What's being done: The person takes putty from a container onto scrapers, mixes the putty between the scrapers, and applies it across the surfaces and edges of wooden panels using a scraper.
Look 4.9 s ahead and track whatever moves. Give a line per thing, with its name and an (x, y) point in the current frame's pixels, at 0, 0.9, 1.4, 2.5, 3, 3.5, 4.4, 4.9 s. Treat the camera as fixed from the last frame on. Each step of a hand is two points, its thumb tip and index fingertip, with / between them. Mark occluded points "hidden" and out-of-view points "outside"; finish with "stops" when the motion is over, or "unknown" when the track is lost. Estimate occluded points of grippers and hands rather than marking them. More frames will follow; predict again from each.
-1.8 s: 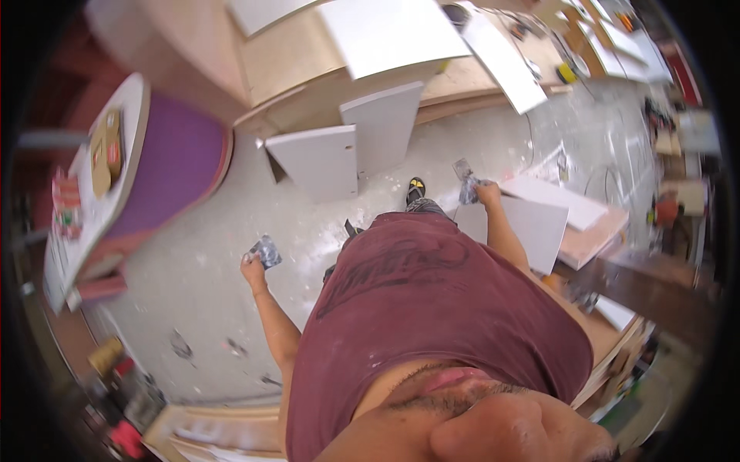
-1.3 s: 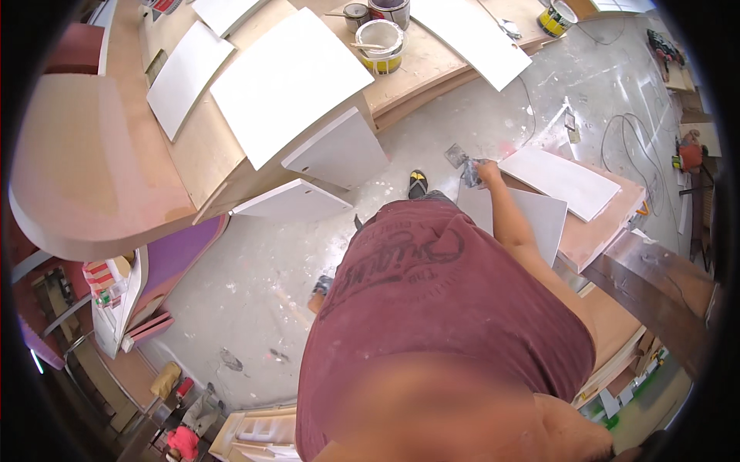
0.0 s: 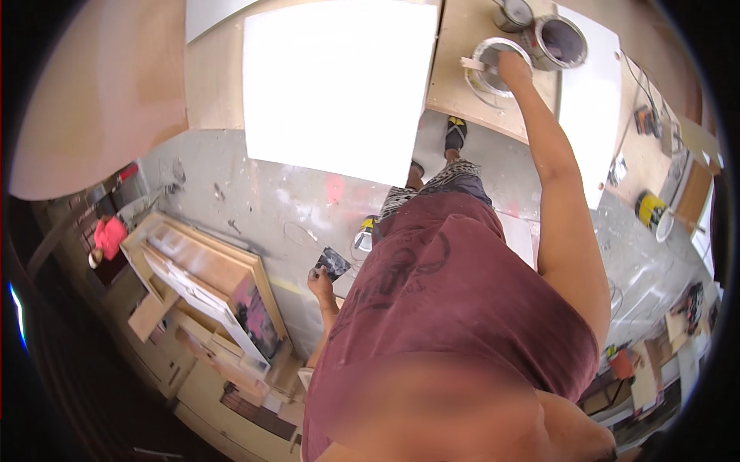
putty-stained metal scraper blade: (333, 263) (333, 236) (316, 181) (533, 55) (548, 56) (492, 28) (317, 138) (241, 178)
putty-stained metal scraper blade: hidden hidden hidden (611, 101) (596, 67) (577, 38) (398, 106) (273, 184)
left hand: (322, 264)/(322, 272) (325, 242)/(322, 242) (304, 194)/(301, 192) (498, 53)/(510, 43) (510, 54)/(495, 22) (465, 38)/(449, 12) (293, 156)/(290, 136) (239, 193)/(235, 171)
right hand: (502, 60)/(502, 61) (512, 57)/(516, 52) (544, 62)/(544, 49) (622, 131)/(628, 112) (610, 106)/(611, 80) (583, 79)/(582, 40) (403, 118)/(410, 75) (266, 197)/(278, 151)

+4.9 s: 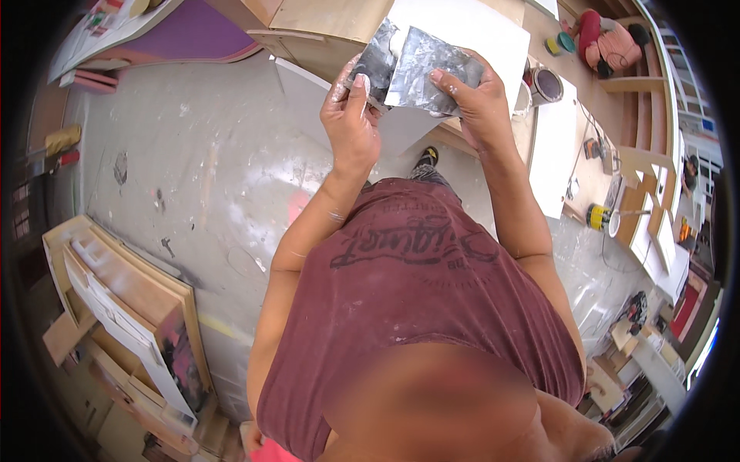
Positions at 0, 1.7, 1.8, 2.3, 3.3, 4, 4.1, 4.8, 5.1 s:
putty-stained metal scraper blade: (375, 62) (306, 123) (305, 125) (330, 120) (349, 100) (352, 97) (349, 99) (347, 87) (346, 93)
left hand: (361, 76)/(363, 57) (279, 135)/(280, 123) (278, 137)/(279, 126) (298, 123)/(306, 111) (320, 98)/(330, 85) (324, 97)/(335, 82) (322, 98)/(332, 83) (321, 83)/(330, 70) (318, 91)/(327, 77)
right hand: (437, 72)/(446, 50) outside outside outside outside outside (421, 8)/(406, 1) outside outside

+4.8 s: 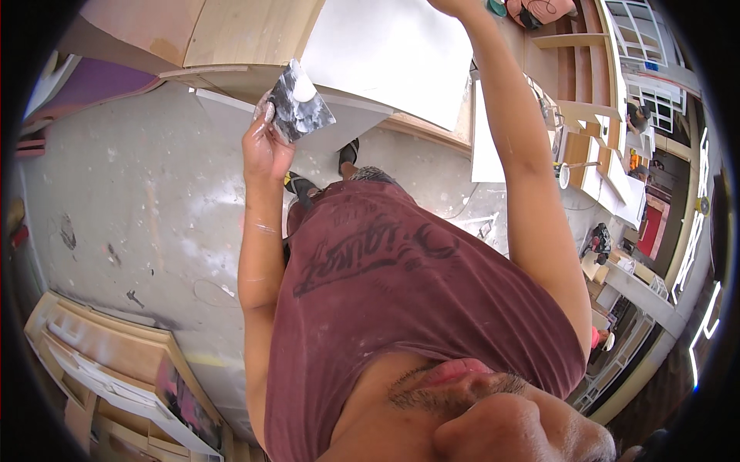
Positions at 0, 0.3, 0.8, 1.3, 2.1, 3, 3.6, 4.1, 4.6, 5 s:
putty-stained metal scraper blade: (298, 104) (298, 111) (293, 120) (285, 129) stops
putty-stained metal scraper blade: hidden hidden (368, 76) hidden hidden hidden (439, 16) (425, 54) (406, 105) (442, 58)
left hand: (269, 106)/(276, 89) (267, 115)/(274, 97) (265, 124)/(271, 108) (258, 133)/(265, 117) (260, 139)/(265, 123) (259, 139)/(264, 125) (258, 137)/(264, 123) (259, 137)/(264, 123) (259, 139)/(266, 126) (260, 131)/(270, 117)
right hand: outside outside (398, 84)/(363, 69) outside outside (438, 0)/outside (446, 17)/(435, 7) (464, 66)/(445, 43) (434, 116)/(409, 101) (460, 70)/(441, 55)

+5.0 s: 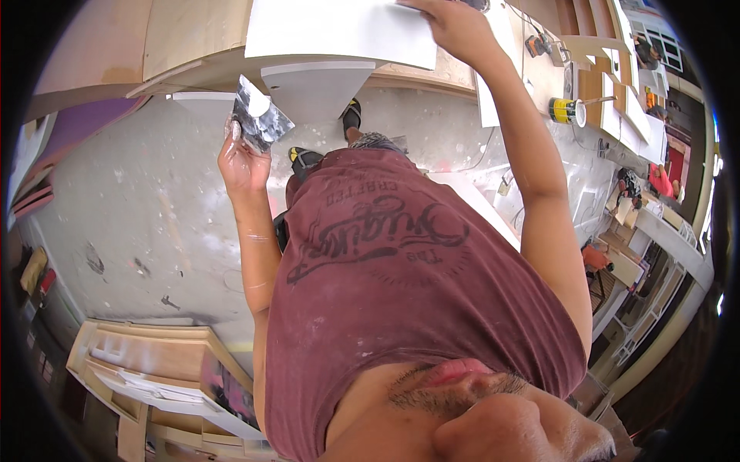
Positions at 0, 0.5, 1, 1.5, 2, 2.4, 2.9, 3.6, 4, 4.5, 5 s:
putty-stained metal scraper blade: (259, 117) (255, 119) (254, 118) (322, 92) (278, 73) (248, 126) (284, 121) (308, 57) (324, 27) (374, 34) (312, 102)
putty-stained metal scraper blade: (409, 7) (451, 54) (416, 72) (455, 60) (372, 67) (444, 18) outside (435, 4) (398, 12) (393, 14) outside
left hand: (231, 125)/(239, 109) (230, 131)/(238, 109) (229, 127)/(236, 109) (283, 96)/(293, 82) (242, 92)/(247, 78) (224, 141)/(230, 118) (264, 125)/(276, 109) (266, 75)/(274, 65) (291, 51)/(296, 43) (363, 49)/(358, 39) (280, 135)/(281, 119)
right hand: (432, 16)/(407, 4) (483, 72)/(452, 48) (450, 81)/(416, 63) (457, 71)/(456, 54) (384, 66)/(367, 52) (458, 17)/(446, 12) outside outside (410, 3)/outside (402, 9)/outside outside

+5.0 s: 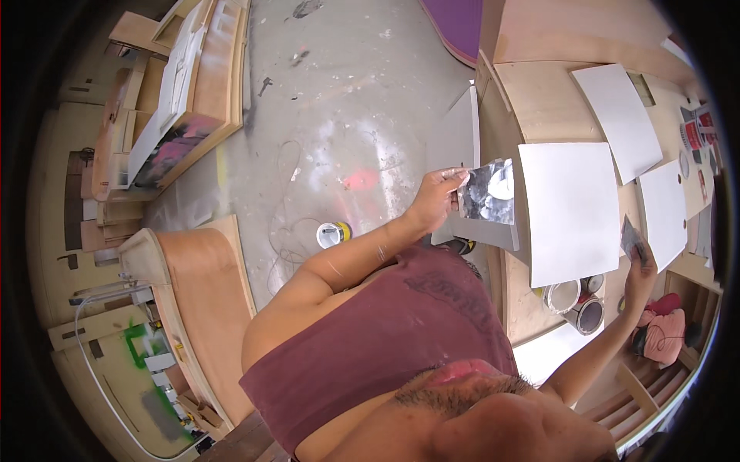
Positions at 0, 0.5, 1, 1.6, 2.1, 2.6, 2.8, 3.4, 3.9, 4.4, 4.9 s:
putty-stained metal scraper blade: (487, 192) (448, 188) (453, 193) (446, 194) (454, 193) (451, 193) (444, 193) (456, 193) (441, 191) (455, 191) (448, 190)
putty-stained metal scraper blade: (632, 239) (624, 232) (580, 251) (588, 254) (595, 256) hidden hidden hidden hidden hidden (542, 266)
left hand: (459, 172)/(470, 171) (422, 170)/(434, 171) (423, 174)/(438, 177) (419, 174)/(431, 175) (424, 174)/(437, 175) (422, 173)/(435, 173) (416, 175)/(428, 174) (429, 169)/(442, 170) (413, 174)/(424, 174) (427, 167)/(440, 169) (421, 167)/(434, 170)
right hand: (634, 249)/(637, 235) (626, 241)/(623, 230) (582, 276)/(581, 250) (625, 213)/(617, 195) (599, 274)/(594, 253) (623, 215)/(614, 194) (621, 219)/(610, 200) (618, 275)/(618, 247) (612, 240)/(605, 219) (609, 282)/(612, 258) (542, 291)/(548, 265)

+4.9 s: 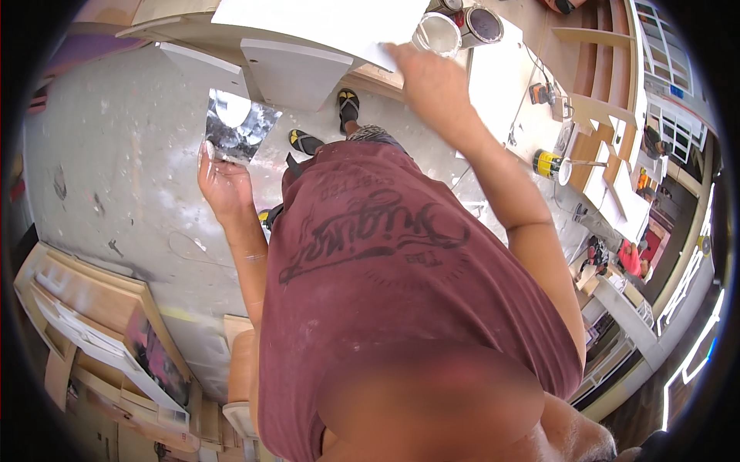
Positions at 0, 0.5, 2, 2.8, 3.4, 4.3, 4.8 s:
putty-stained metal scraper blade: (239, 126) (293, 104) (251, 127) (244, 127) (237, 136) (241, 127) (239, 136)
putty-stained metal scraper blade: (385, 53) (350, 88) (359, 88) (395, 56) hidden hidden outside
left hand: (201, 150)/(210, 135) (249, 120)/(259, 105) (213, 145)/(224, 132) (206, 148)/(215, 132) (204, 161)/(215, 145) (205, 154)/(214, 139) (209, 163)/(217, 150)
right hand: (416, 69)/(390, 46) (354, 101)/(348, 82) (397, 98)/(374, 74) (415, 73)/(395, 48) outside outside outside

